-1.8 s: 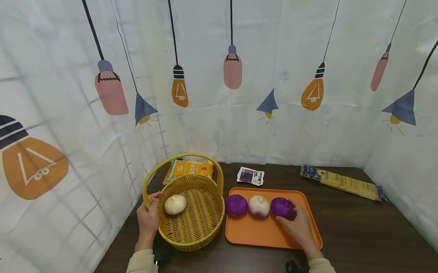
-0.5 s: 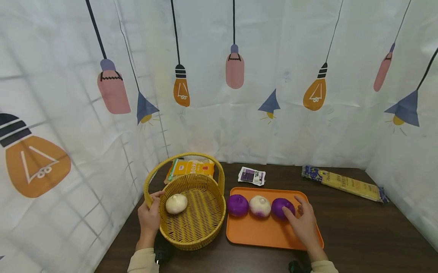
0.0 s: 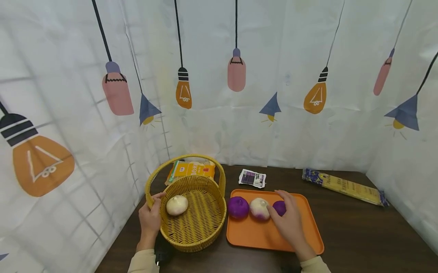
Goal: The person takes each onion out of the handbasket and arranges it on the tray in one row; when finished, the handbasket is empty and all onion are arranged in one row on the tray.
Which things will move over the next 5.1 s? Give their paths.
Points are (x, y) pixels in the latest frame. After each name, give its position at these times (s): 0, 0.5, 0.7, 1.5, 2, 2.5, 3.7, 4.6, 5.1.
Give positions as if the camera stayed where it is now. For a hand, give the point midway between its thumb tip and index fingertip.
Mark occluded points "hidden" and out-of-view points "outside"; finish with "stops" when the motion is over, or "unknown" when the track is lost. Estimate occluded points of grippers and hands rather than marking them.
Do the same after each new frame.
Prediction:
plain white onion: (177, 205) (177, 205) (177, 205) (177, 205) (177, 205) (177, 205) (177, 207) (176, 213) (176, 220)
right hand: (266, 201) (226, 201) (211, 206) (187, 210) (178, 207) (176, 204) (170, 212) (168, 216) (165, 222)

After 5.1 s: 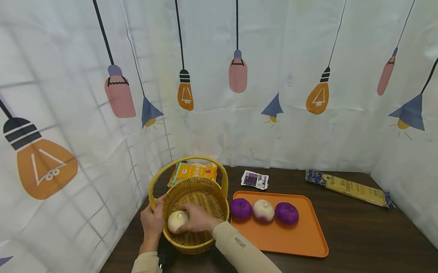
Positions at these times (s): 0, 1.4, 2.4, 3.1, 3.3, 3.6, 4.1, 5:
plain white onion: (179, 221) (200, 215) (229, 216) (257, 222) (267, 217) (274, 216) (288, 211) (317, 209)
right hand: (168, 224) (189, 217) (218, 219) (248, 223) (258, 217) (265, 216) (281, 210) (313, 207)

